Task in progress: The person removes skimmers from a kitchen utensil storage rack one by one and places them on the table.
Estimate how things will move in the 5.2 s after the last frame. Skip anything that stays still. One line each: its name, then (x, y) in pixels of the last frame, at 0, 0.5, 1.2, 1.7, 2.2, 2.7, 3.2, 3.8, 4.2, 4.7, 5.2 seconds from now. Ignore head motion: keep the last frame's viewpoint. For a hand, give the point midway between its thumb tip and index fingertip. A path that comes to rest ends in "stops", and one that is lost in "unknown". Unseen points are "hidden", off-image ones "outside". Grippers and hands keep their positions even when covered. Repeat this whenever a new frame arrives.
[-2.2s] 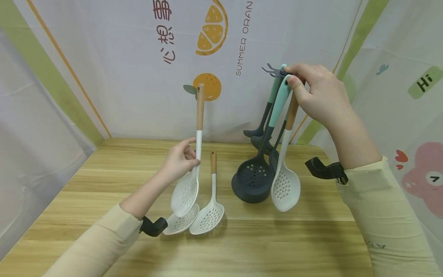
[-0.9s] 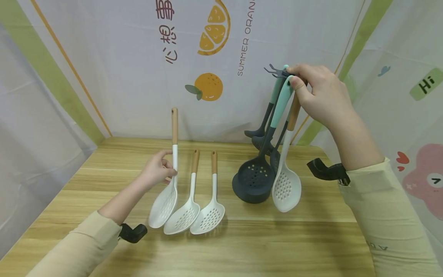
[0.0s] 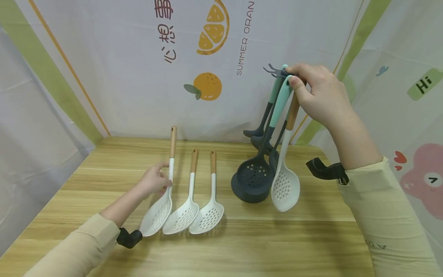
white skimmer with wooden handle: (170, 187) (168, 191) stops
left hand: (167, 174) (165, 179) (166, 182) (165, 185) (165, 185) (164, 186) (163, 188) (164, 181) (167, 171) (181, 162) (197, 150)

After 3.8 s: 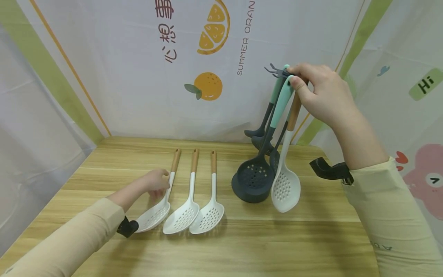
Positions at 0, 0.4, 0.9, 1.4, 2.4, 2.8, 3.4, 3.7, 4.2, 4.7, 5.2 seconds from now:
dark skimmer with mint handle: (268, 137) (268, 137) (268, 137) (268, 137) (268, 137) (268, 137) (261, 136) (262, 136) (257, 135) (252, 135) (249, 135)
left hand: (164, 181) (168, 171) (181, 162) (197, 150) (232, 143) (247, 143) (256, 145) (256, 147) (251, 141) (244, 140) (243, 140)
right hand: (287, 75) (287, 74) (285, 75) (284, 74) (283, 73) (287, 67) (293, 65) (293, 67) (289, 71) stops

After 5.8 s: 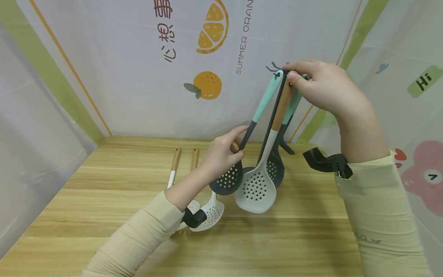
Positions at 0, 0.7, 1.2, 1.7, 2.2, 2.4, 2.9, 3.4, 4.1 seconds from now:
dark skimmer with mint handle: (248, 133) (246, 130) (235, 131) (219, 132) (199, 136) (193, 141) (180, 145) (166, 148) (149, 155)
left hand: (242, 139) (241, 136) (230, 136) (214, 137) (195, 139) (189, 143) (176, 145) (162, 148) (145, 153)

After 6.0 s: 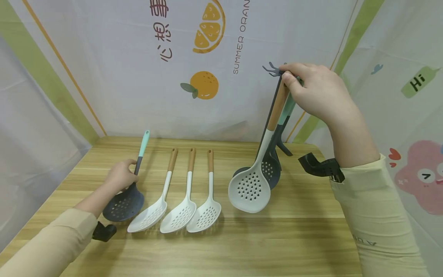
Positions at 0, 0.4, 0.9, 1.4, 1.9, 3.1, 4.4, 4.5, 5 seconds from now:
dark skimmer with mint handle: (136, 173) (136, 177) (137, 182) (136, 184) stops
left hand: (132, 171) (131, 175) (131, 181) (131, 183) (131, 183) (141, 161) (192, 139) (197, 138) (221, 136)

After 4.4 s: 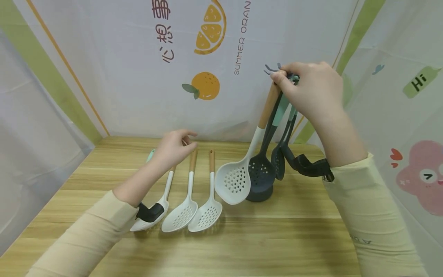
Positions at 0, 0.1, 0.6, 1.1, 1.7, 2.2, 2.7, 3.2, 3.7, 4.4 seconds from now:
white skimmer with wooden handle: (254, 141) (254, 141) (254, 141) (248, 137) (248, 138) (247, 137) (244, 137) (240, 135) (231, 136) (200, 137)
left hand: (193, 139) (198, 138) (222, 136) (239, 144) (242, 149) (241, 148) (238, 149) (234, 148) (226, 147) (199, 148)

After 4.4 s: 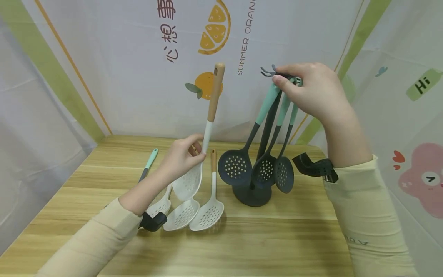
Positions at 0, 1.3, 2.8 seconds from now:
white skimmer with wooden handle: (207, 136) (150, 147) (115, 158)
left hand: (202, 147) (144, 154) (111, 162)

